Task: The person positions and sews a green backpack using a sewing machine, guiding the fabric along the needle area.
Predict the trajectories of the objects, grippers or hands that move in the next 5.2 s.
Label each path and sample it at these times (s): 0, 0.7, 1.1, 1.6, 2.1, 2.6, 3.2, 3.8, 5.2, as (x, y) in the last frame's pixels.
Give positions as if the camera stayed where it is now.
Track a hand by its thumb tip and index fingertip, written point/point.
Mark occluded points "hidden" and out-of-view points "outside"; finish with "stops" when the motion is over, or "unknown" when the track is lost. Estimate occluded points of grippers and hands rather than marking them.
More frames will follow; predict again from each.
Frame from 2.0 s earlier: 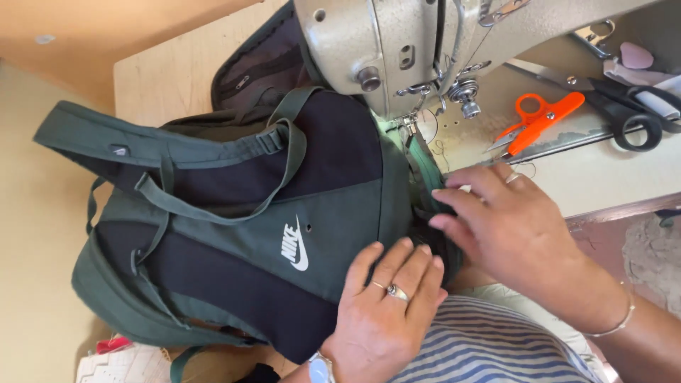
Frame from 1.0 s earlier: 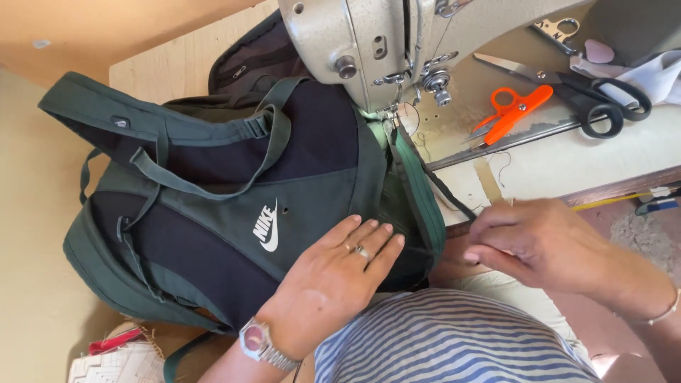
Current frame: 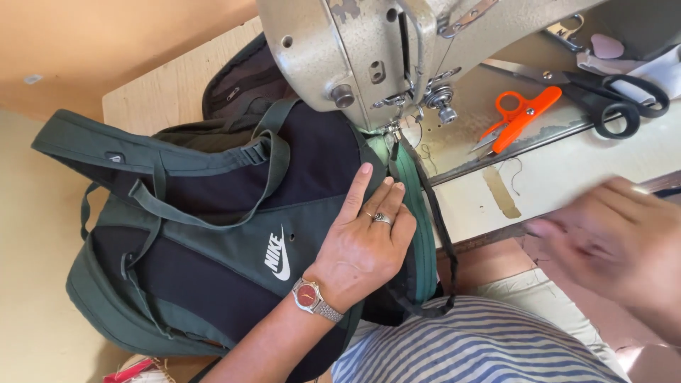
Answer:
green and black Nike backpack: (245, 218) (233, 220) (232, 222) (234, 219) (237, 217) (239, 221) (238, 217) (237, 218) (226, 208)
black binding strip: (447, 239) (432, 232) (449, 236) (442, 231) (446, 238) (457, 239) (443, 239) (425, 200) (405, 190)
left hand: (402, 207)/(398, 223) (391, 206)/(388, 225) (394, 207)/(402, 189) (384, 200)/(396, 172) (389, 198)/(406, 170) (397, 196)/(407, 157) (402, 193)/(414, 179) (410, 214)/(420, 206) (408, 218)/(404, 172)
right hand: (527, 223)/(555, 227) (415, 173)/(417, 149) (428, 156)/(439, 164) (434, 185)/(426, 161) (431, 192)/(415, 170) (443, 194)/(420, 168) (438, 203)/(418, 170) (442, 216)/(424, 174) (413, 164)/(405, 154)

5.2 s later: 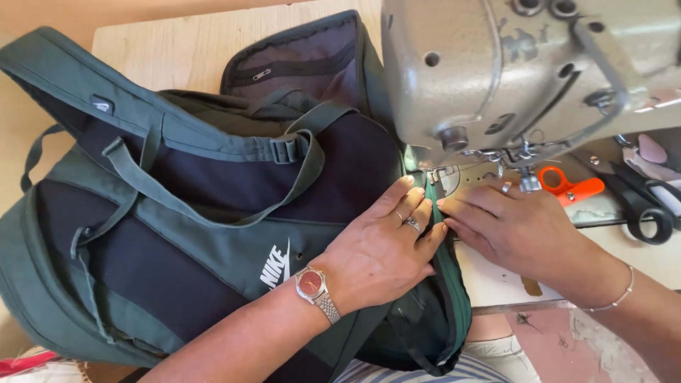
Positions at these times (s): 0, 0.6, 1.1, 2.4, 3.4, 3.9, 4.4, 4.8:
green and black Nike backpack: (229, 207) (223, 210) (222, 216) (231, 223) (237, 222) (237, 222) (238, 222) (230, 218)
black binding strip: (451, 247) (457, 251) (465, 250) (463, 298) (470, 309) (461, 291) (453, 264) (455, 266)
left hand: (433, 272)/(443, 222) (432, 255)/(437, 210) (438, 245)/(427, 213) (431, 275)/(430, 279) (429, 266)/(451, 251) (414, 277)/(454, 278) (405, 282)/(450, 282) (421, 280)/(453, 254)
right hand: (452, 215)/(448, 202) (463, 211)/(447, 200) (463, 219)/(454, 206) (457, 237)/(466, 226) (465, 282)/(456, 239) (471, 294)/(456, 243) (468, 299)/(453, 269) (475, 324)/(448, 291)

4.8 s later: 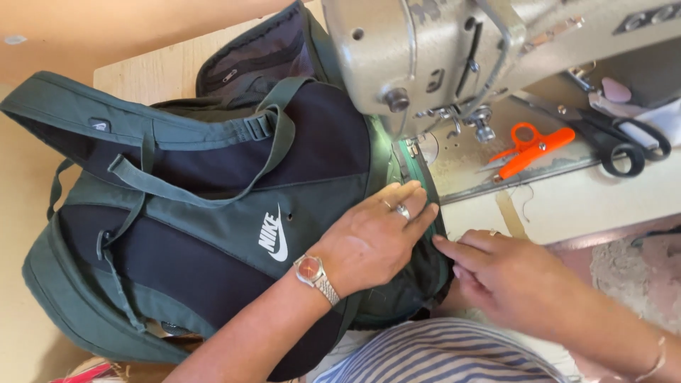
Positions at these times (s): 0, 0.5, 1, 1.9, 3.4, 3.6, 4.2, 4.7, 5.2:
green and black Nike backpack: (229, 202) (230, 204) (230, 202) (230, 210) (235, 206) (240, 216) (236, 211) (236, 210) (223, 204)
black binding strip: (439, 218) (434, 201) (444, 215) (450, 221) (476, 263) (461, 272) (454, 280) (450, 248) (419, 309)
left hand: (408, 234)/(433, 205) (425, 263)/(431, 207) (427, 268)/(430, 202) (421, 241)/(423, 186) (306, 292)/(318, 278) outside/(368, 322) (368, 295)/(369, 286) (398, 238)/(417, 226) (452, 266)/(407, 178)
right hand: (466, 268)/(436, 242) (444, 206)/(433, 186) (442, 226)/(441, 187) (444, 211)/(432, 182) (476, 292)/(475, 308) (450, 293)/(447, 307) (457, 324)/(444, 308) (467, 249)/(477, 225) (441, 202)/(438, 166)

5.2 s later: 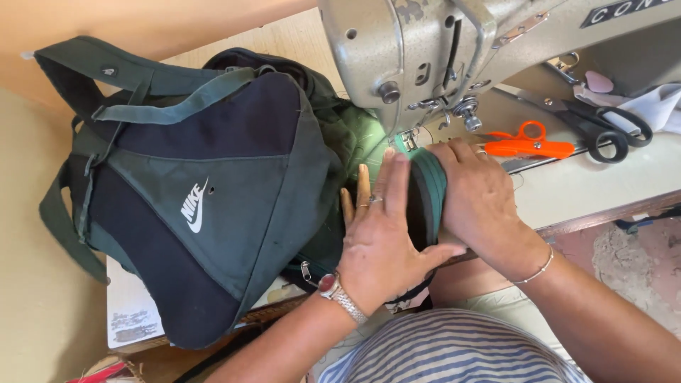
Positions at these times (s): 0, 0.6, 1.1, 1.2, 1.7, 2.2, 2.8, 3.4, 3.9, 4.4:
black binding strip: (420, 287) (435, 236) (434, 234) (440, 232) (436, 231) (439, 229) (447, 226) (451, 225) stops
left hand: (449, 242)/(404, 161) (392, 236)/(428, 174) (385, 181)/(400, 165) (384, 181)/(383, 151) (384, 171)/(384, 160) (392, 170)/(387, 158) (415, 185)/(408, 169) (400, 184)/(415, 156) (390, 189)/(415, 160) (401, 185)/(416, 158)
right hand: (438, 187)/(433, 152) (433, 172)/(432, 161) (418, 162)/(433, 152) (425, 159)/(432, 152) (421, 167)/(428, 157) (434, 162)/(435, 162) (445, 184)/(448, 173) (453, 184)/(452, 183) (455, 184)/(452, 185) (457, 190)/(451, 191)

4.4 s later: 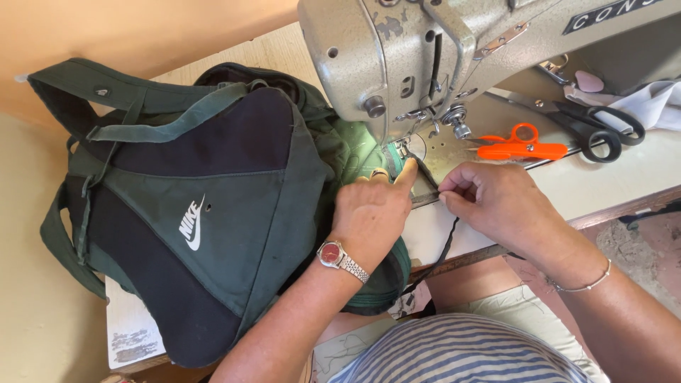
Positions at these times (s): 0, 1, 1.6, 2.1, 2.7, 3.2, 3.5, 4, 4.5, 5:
black binding strip: (451, 234) (441, 237) (429, 239) (432, 246) (432, 250) (434, 245) (431, 244) (431, 251) (427, 238) (418, 223)
left hand: (397, 195)/(410, 168) (401, 198)/(413, 198) (408, 212)/(413, 199) (413, 233)/(420, 187) (433, 220)/(423, 206) (440, 271)/(428, 217) (435, 268)/(424, 230) (414, 256)/(421, 235) (439, 281)/(421, 209) (429, 276)/(411, 210)
right hand: (452, 199)/(447, 200) (427, 163)/(431, 167) (434, 201)/(425, 180) (436, 214)/(428, 184) (440, 221)/(432, 186) (443, 227)/(427, 190) (443, 230)/(429, 190) (441, 239)/(421, 210) (452, 226)/(430, 214) (425, 197)/(412, 190)

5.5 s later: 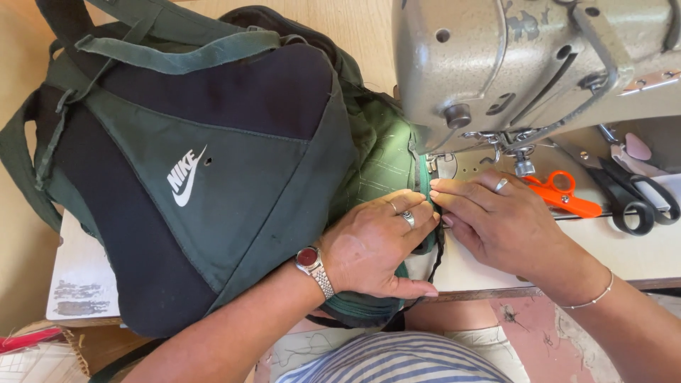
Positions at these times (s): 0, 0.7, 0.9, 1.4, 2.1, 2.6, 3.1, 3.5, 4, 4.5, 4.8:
black binding strip: (441, 243) (434, 243) (433, 255) (432, 281) (450, 279) (444, 276) (445, 271) (444, 273) (445, 275) (439, 276) (432, 275)
left hand: (439, 292)/(432, 220) (438, 255)/(428, 194) (420, 242)/(405, 218) (404, 219)/(420, 212) (415, 255)/(421, 243) (413, 238)/(426, 217) (400, 221)/(438, 194) (404, 223)/(441, 198) (426, 231)/(436, 222) (433, 238)/(439, 224) (433, 221)/(439, 209)
right hand: (448, 210)/(437, 198) (462, 201)/(436, 186) (449, 215)/(440, 193) (441, 231)/(449, 199) (450, 244)/(461, 204) (448, 223)/(453, 210) (466, 214)/(459, 206) (455, 221)/(459, 208) (457, 219)/(454, 207) (455, 225)/(453, 201) (451, 234)/(457, 194)

